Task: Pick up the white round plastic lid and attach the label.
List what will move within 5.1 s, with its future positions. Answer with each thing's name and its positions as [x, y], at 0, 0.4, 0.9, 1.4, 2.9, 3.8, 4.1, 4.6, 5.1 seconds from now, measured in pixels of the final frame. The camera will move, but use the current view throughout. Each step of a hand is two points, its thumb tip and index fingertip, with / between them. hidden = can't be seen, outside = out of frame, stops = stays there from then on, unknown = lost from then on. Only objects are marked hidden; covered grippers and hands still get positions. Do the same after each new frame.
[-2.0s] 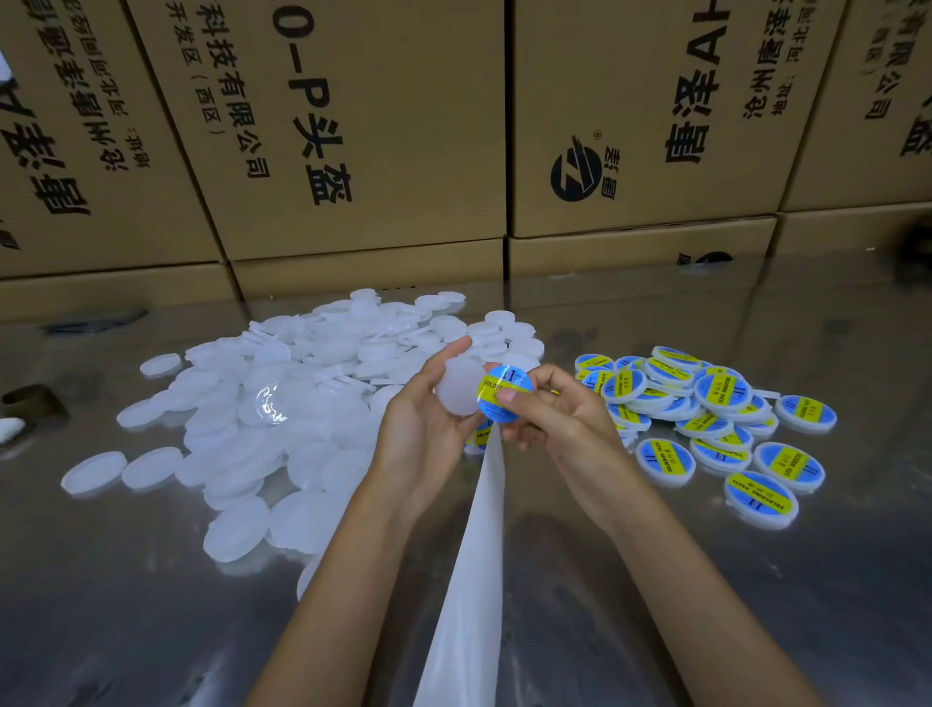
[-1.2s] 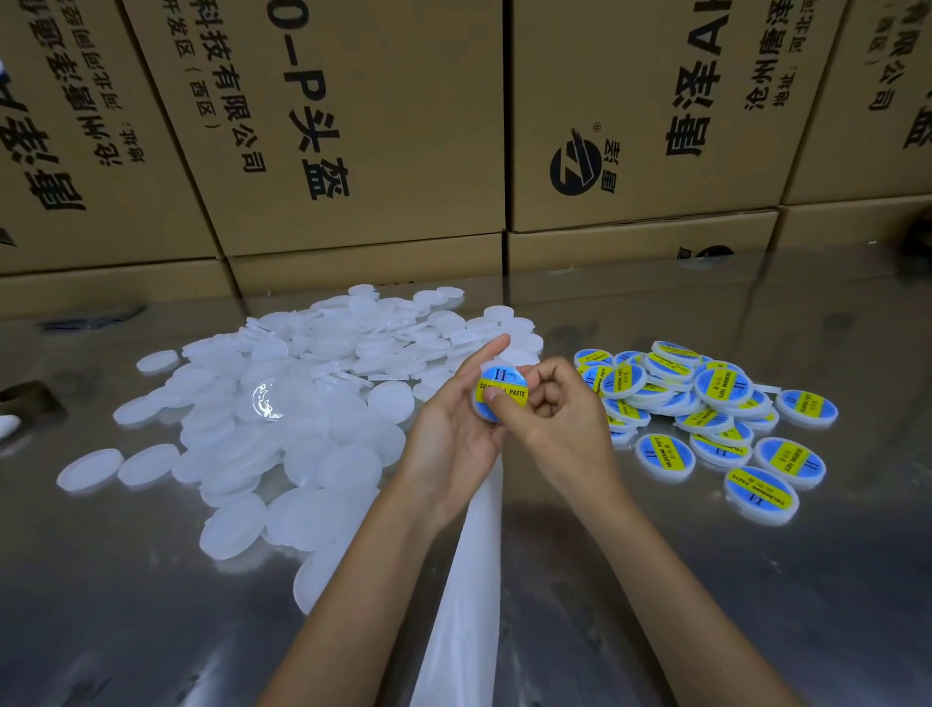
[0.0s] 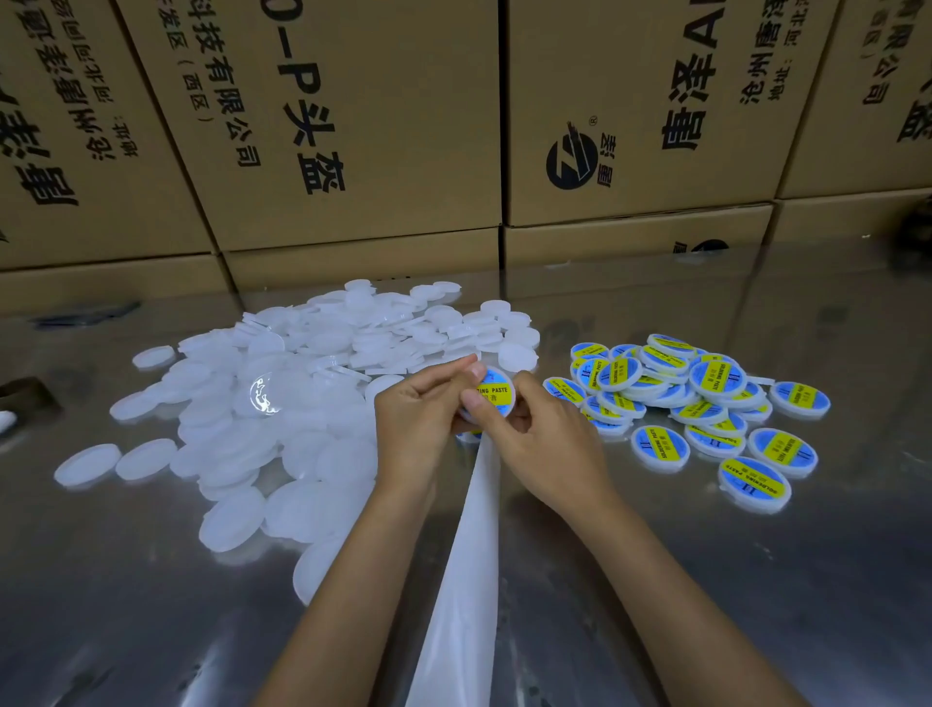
white round plastic lid: [488, 395] [494, 393] [487, 400] [489, 395] [678, 356] [664, 437] stops
round blue and yellow label: [489, 395] [494, 393] [487, 400] [489, 395] [678, 354] [664, 434] stops
left hand: [479, 372]/[478, 359] [479, 374]/[484, 354] [492, 384]/[486, 370] [468, 373]/[486, 355] [424, 402]/[448, 359] [404, 380]/[419, 367] [442, 373]/[440, 358] [412, 329]/[421, 321] [423, 356]/[406, 322]
right hand: [470, 394]/[499, 417] [517, 374]/[530, 431] [517, 367]/[504, 425] [492, 389]/[518, 431] [667, 367]/[648, 381] [537, 402]/[533, 415] [539, 400]/[534, 411] [541, 399]/[532, 410] [525, 404]/[521, 404]

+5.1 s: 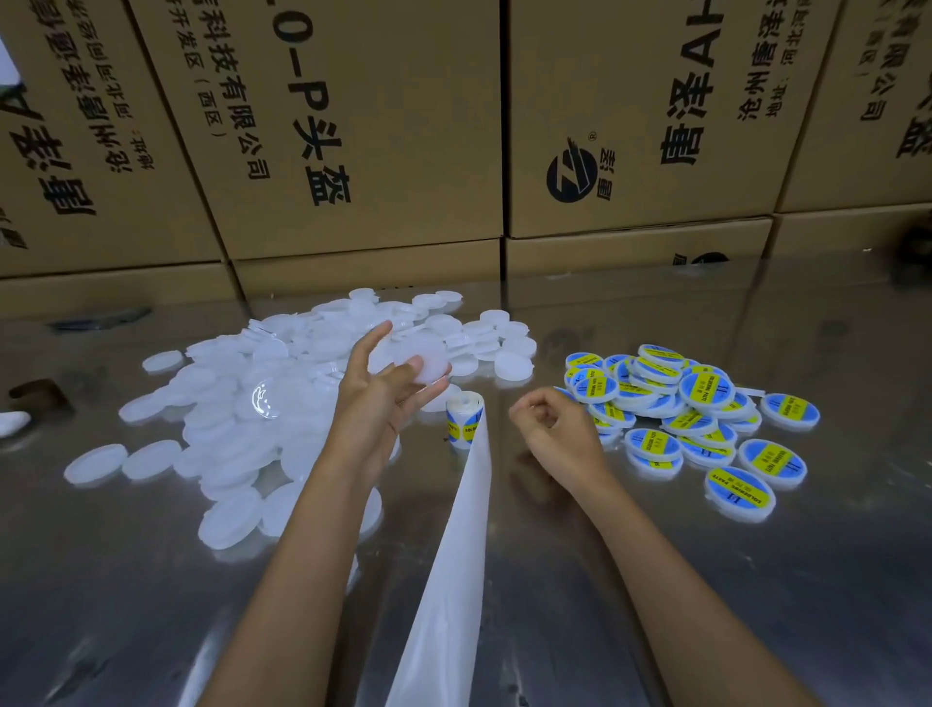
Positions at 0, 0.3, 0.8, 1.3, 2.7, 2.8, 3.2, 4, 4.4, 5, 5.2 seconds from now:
white round plastic lid: [419, 359] [434, 387] [431, 398] [454, 379] [468, 378] [475, 378] [489, 381] [504, 388] [490, 393] stops
round blue and yellow label: hidden hidden [477, 427] [475, 437] [491, 383] [492, 381] [494, 383] [505, 388] [490, 393] stops
left hand: [418, 363]/[402, 331] [433, 387]/[436, 362] [437, 402]/[440, 377] [456, 375]/[453, 373] [462, 382]/[486, 365] [471, 383]/[494, 365] [485, 381]/[501, 366] [486, 388]/[512, 374] [497, 401]/[495, 366] [458, 365]/[488, 366] [470, 378]/[493, 364]
right hand: [517, 412]/[513, 412] [497, 435]/[486, 381] [480, 435]/[486, 413] [469, 437]/[500, 429] [498, 386]/[524, 381] [498, 383]/[524, 379] [499, 385]/[532, 384] [506, 372]/[551, 418] [530, 370]/[539, 427] [460, 415]/[516, 432] [479, 395]/[522, 440]

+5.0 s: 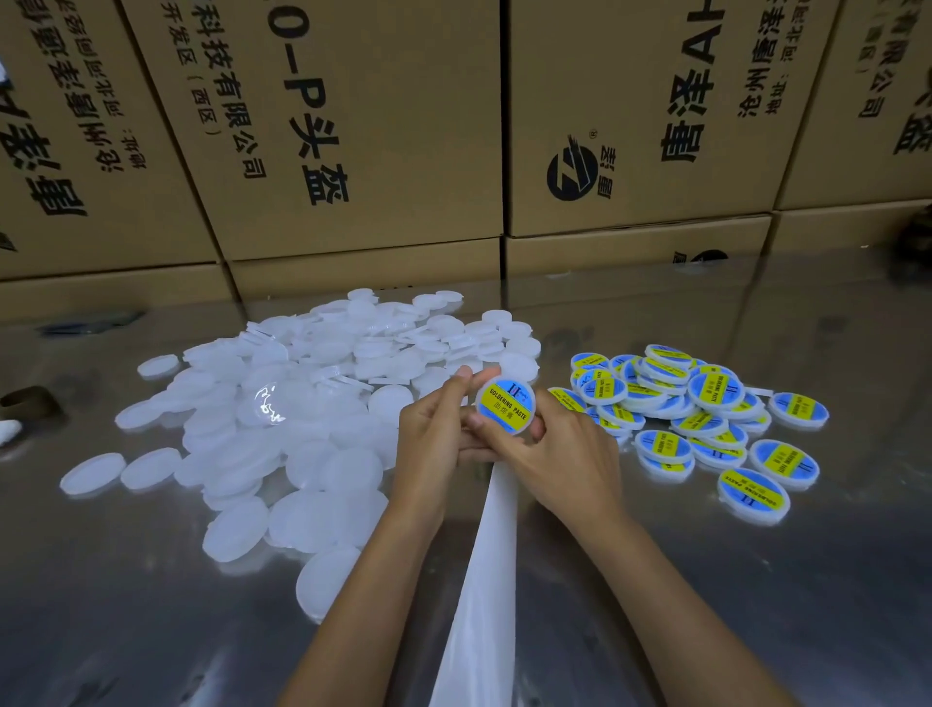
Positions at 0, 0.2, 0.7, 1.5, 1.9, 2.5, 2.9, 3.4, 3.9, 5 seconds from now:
white round plastic lid: [505, 405] [510, 405] [506, 401] [541, 387] [664, 383] [673, 415] stops
white round plastic lid: hidden hidden hidden hidden hidden hidden hidden [442, 371] [477, 403] [483, 392]
round blue and yellow label: [505, 405] [510, 405] [506, 401] [541, 385] [665, 382] [672, 413] stops
left hand: [470, 369]/[501, 370] [482, 382]/[506, 368] [513, 399]/[503, 367] [508, 421]/[500, 360] [471, 410]/[475, 379] [401, 407]/[413, 386] [433, 418]/[440, 392] [431, 374]/[433, 368] [469, 400]/[471, 402] [480, 388]/[480, 387]
right hand: [473, 420]/[529, 436] [492, 400]/[536, 445] [528, 371]/[531, 434] [552, 380]/[533, 423] [644, 394]/[628, 396] [583, 389]/[567, 395] [554, 399]/[543, 412] [531, 425]/[518, 401] [522, 436]/[500, 389] [503, 453]/[523, 451]

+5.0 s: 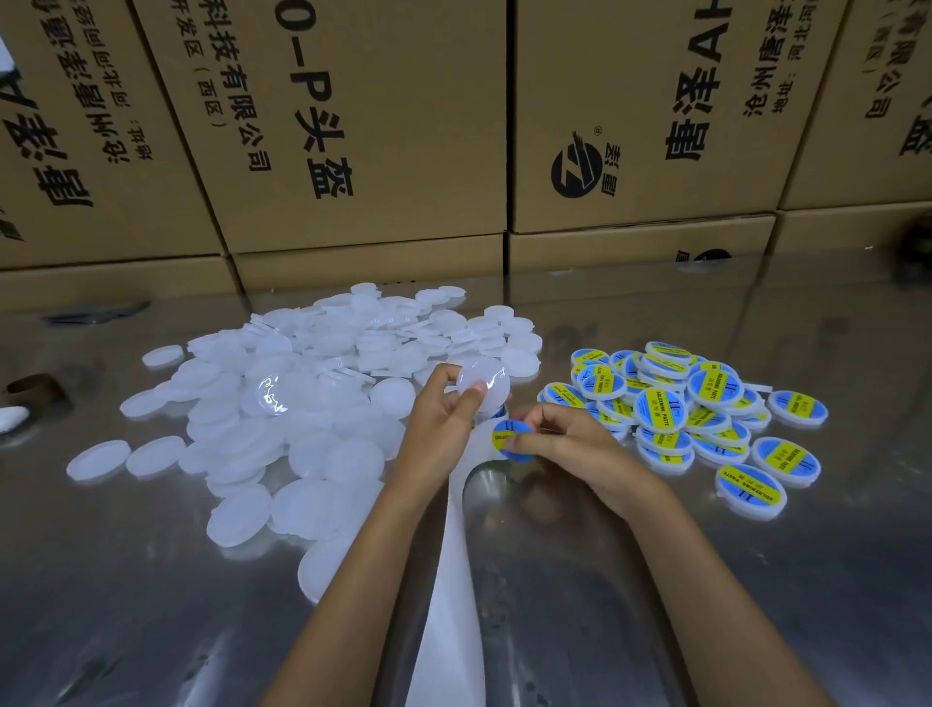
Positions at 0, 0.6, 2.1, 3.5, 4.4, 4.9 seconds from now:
white round plastic lid: [484, 385] [483, 376] [514, 385] [525, 396] [502, 391] [491, 394]
round blue and yellow label: [513, 439] [536, 380] [515, 385] [525, 396] [502, 391] [491, 394]
left hand: [480, 380]/[480, 379] [471, 383]/[486, 340] [487, 382]/[510, 350] [519, 413]/[524, 362] [486, 375]/[494, 361] [491, 385]/[476, 372]
right hand: [503, 445]/[522, 443] [529, 380]/[545, 383] [482, 398]/[547, 411] [548, 362]/[560, 427] [522, 376]/[536, 433] [494, 382]/[516, 433]

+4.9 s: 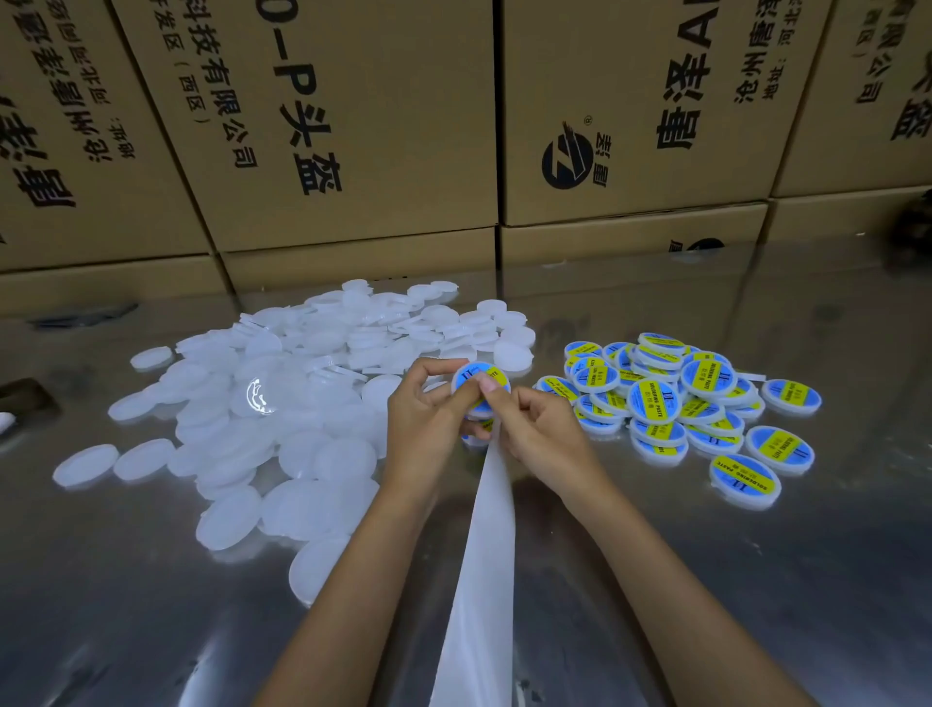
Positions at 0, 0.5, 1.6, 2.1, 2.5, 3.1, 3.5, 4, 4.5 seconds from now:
white round plastic lid: [481, 389] [536, 362] [665, 412] stops
white round plastic lid: hidden hidden hidden hidden [384, 367] [450, 370] [457, 376] [448, 363] [463, 366]
round blue and yellow label: [481, 389] [536, 361] [665, 410] stops
label roll with white backing strip: [476, 434] [476, 434] [476, 434] [476, 434] [476, 434] [476, 434] [479, 416] [477, 413] [471, 414]
left hand: [482, 380]/[466, 367] [452, 378]/[465, 354] [327, 388]/[340, 367] [396, 399]/[368, 374] [387, 361]/[396, 358] [445, 380]/[441, 343] [459, 378]/[458, 372] [445, 365]/[446, 362] [461, 366]/[463, 363]
right hand: [485, 377]/[509, 428] [543, 365]/[548, 408] [616, 379]/[581, 390] [612, 374]/[576, 392] [611, 376]/[576, 394] [512, 411]/[501, 392] [502, 422]/[488, 377] [474, 435]/[498, 414] [470, 445]/[501, 440]

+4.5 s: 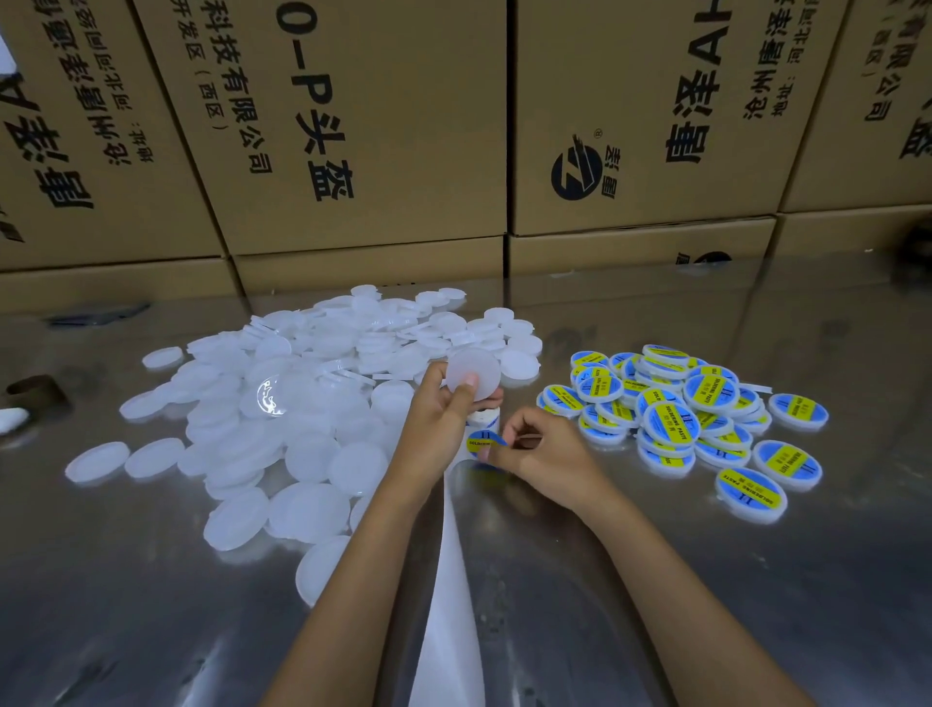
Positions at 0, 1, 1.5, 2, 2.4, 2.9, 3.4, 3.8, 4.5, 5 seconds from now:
white round plastic lid: [472, 373] [512, 388] [520, 389] [519, 379] [516, 391] [499, 400] [523, 398] [505, 398] [519, 395] [502, 403]
round blue and yellow label: [486, 446] [525, 385] [525, 389] [519, 379] [516, 391] [499, 400] [523, 398] [505, 401] [519, 395] [502, 403]
label roll with white backing strip: [482, 421] hidden hidden hidden hidden [480, 440] stops
left hand: [470, 373]/[472, 370] [499, 390]/[521, 354] [506, 389]/[527, 353] [500, 381]/[517, 346] [517, 399]/[523, 362] [488, 369]/[463, 392] [509, 391]/[513, 356] [498, 381]/[479, 387] [515, 405]/[517, 363] [482, 376]/[494, 376]
right hand: [477, 452]/[508, 448] [516, 383]/[545, 383] [515, 385]/[546, 387] [502, 386]/[550, 406] [534, 368]/[560, 423] [477, 410]/[541, 423] [542, 370]/[560, 427] [505, 381]/[535, 422] [544, 374]/[557, 429] [505, 387]/[545, 436]

